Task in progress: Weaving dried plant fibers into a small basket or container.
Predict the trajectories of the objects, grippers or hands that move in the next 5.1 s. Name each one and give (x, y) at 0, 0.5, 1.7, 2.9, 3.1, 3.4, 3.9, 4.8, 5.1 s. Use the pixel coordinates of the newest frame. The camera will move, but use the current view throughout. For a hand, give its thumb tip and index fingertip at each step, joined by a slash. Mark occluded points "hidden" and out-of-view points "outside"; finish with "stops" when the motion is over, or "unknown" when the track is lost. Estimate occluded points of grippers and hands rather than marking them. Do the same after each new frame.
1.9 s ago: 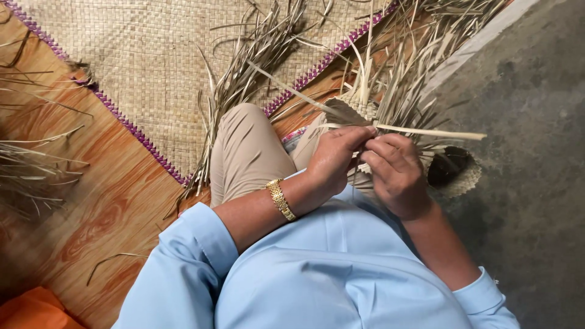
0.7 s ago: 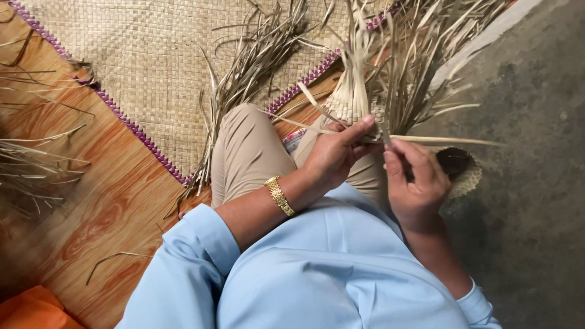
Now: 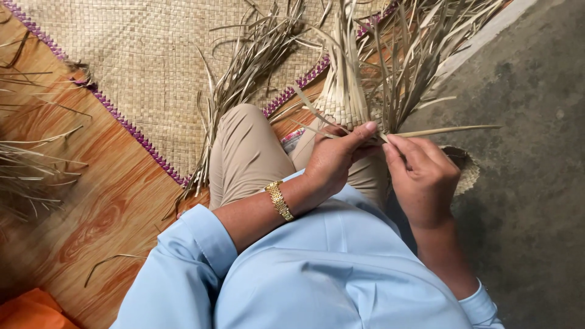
partly woven straw basket with loose strands: (356, 119) (356, 120) (356, 127) (366, 132) (370, 133) (371, 135) (366, 129) (375, 134) (374, 133)
left hand: (377, 122)/(366, 135) (377, 126)/(369, 123) (378, 137)/(373, 136) (380, 141)/(368, 142) (381, 147)/(369, 147) (381, 151)/(372, 149) (365, 147)/(340, 132) (378, 163)/(382, 162) (380, 164)/(386, 161)
right hand: (386, 142)/(387, 136) (390, 136)/(392, 133) (390, 140)/(390, 139) (389, 147)/(391, 148) (397, 147)/(401, 155) (442, 118)/(446, 118) (439, 127)/(435, 130) (399, 130)/(389, 129) (408, 144)/(386, 133)

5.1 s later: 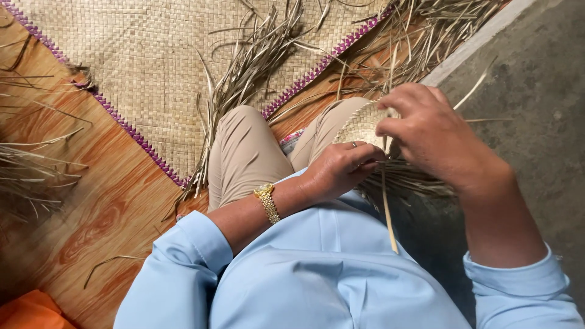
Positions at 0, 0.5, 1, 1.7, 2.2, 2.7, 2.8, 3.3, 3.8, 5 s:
partly woven straw basket with loose strands: (371, 133) (370, 130) (375, 131) (376, 130) (379, 122) (376, 123) (375, 123) (373, 120) (372, 120) (366, 122)
left hand: (377, 164)/(383, 161) (376, 164)/(384, 161) (373, 161)/(379, 157) (373, 162)/(380, 157) (378, 148)/(372, 142) (372, 144)/(374, 141) (371, 146)/(371, 139) (375, 144)/(382, 139) (376, 149)/(383, 143) (374, 152)/(378, 153)
right hand: (405, 143)/(383, 133) (405, 145)/(384, 132) (392, 143)/(396, 142) (392, 137)/(392, 136) (397, 145)/(391, 139) (386, 142)/(382, 140) (384, 143)/(379, 140) (395, 141)/(383, 136) (406, 142)/(389, 137) (394, 119)/(401, 126)

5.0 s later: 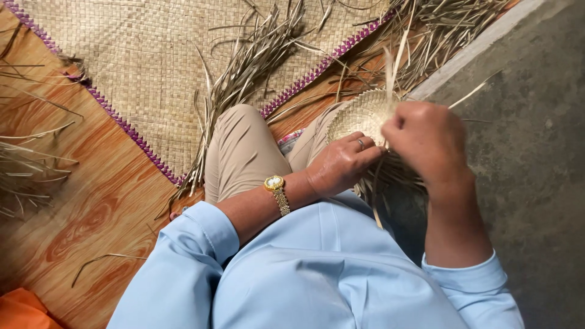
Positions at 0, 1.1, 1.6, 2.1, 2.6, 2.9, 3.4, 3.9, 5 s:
left hand: (374, 155)/(379, 155) (379, 156)/(387, 150) (377, 158)/(386, 156) (376, 160)/(383, 154) (376, 164)/(392, 159) (378, 161)/(386, 159) (381, 160)/(385, 152) (378, 155)/(378, 148) (383, 153)/(381, 147)
right hand: (395, 122)/(401, 129) (393, 144)/(389, 138) (398, 149)/(390, 143) (393, 135)/(401, 131) (392, 136)/(397, 134) (395, 134)/(404, 134) (392, 133)/(402, 131) (396, 127)/(403, 126) (368, 178)/(370, 175)

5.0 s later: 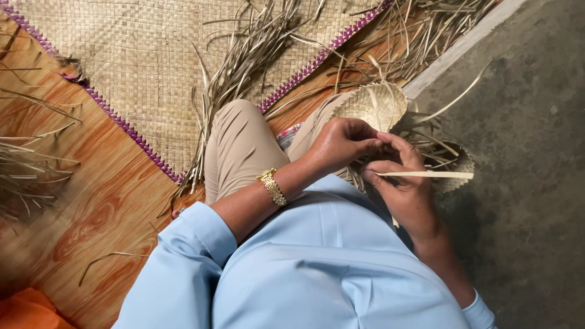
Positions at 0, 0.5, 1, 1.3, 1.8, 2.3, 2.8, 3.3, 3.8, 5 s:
left hand: (381, 144)/(379, 138) (374, 136)/(373, 132) (373, 143)/(374, 143) (364, 150)/(369, 151) (374, 129)/(369, 133) (366, 124)/(366, 126) (378, 137)/(380, 133) (376, 140)/(371, 132) (373, 135)/(375, 127) (369, 121)/(369, 116)
right hand: (365, 170)/(367, 167) (379, 155)/(374, 144) (402, 134)/(398, 127) (374, 110)/(401, 120) (399, 135)/(396, 130) (405, 135)/(408, 141) (399, 134)/(399, 131) (394, 134)/(392, 126) (374, 135)/(381, 128) (373, 134)/(369, 135)

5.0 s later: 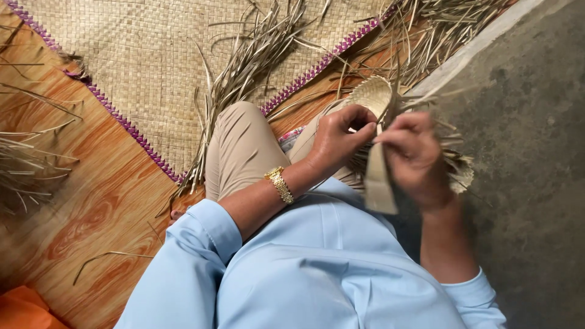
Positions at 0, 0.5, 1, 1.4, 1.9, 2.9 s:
partly woven straw basket with loose strands: (373, 117) (350, 125) (354, 130) (356, 136) (356, 141) (362, 141)
left hand: (374, 126)/(374, 121) (347, 142)/(347, 124) (373, 117)/(358, 125) (371, 110)/(370, 126) (372, 145)/(366, 147) (378, 155)/(376, 142)
right hand: (378, 140)/(374, 140) (325, 180)/(316, 178) (318, 188)/(322, 193) (313, 202)/(322, 206) (313, 206)/(314, 207) (315, 213)/(306, 207)

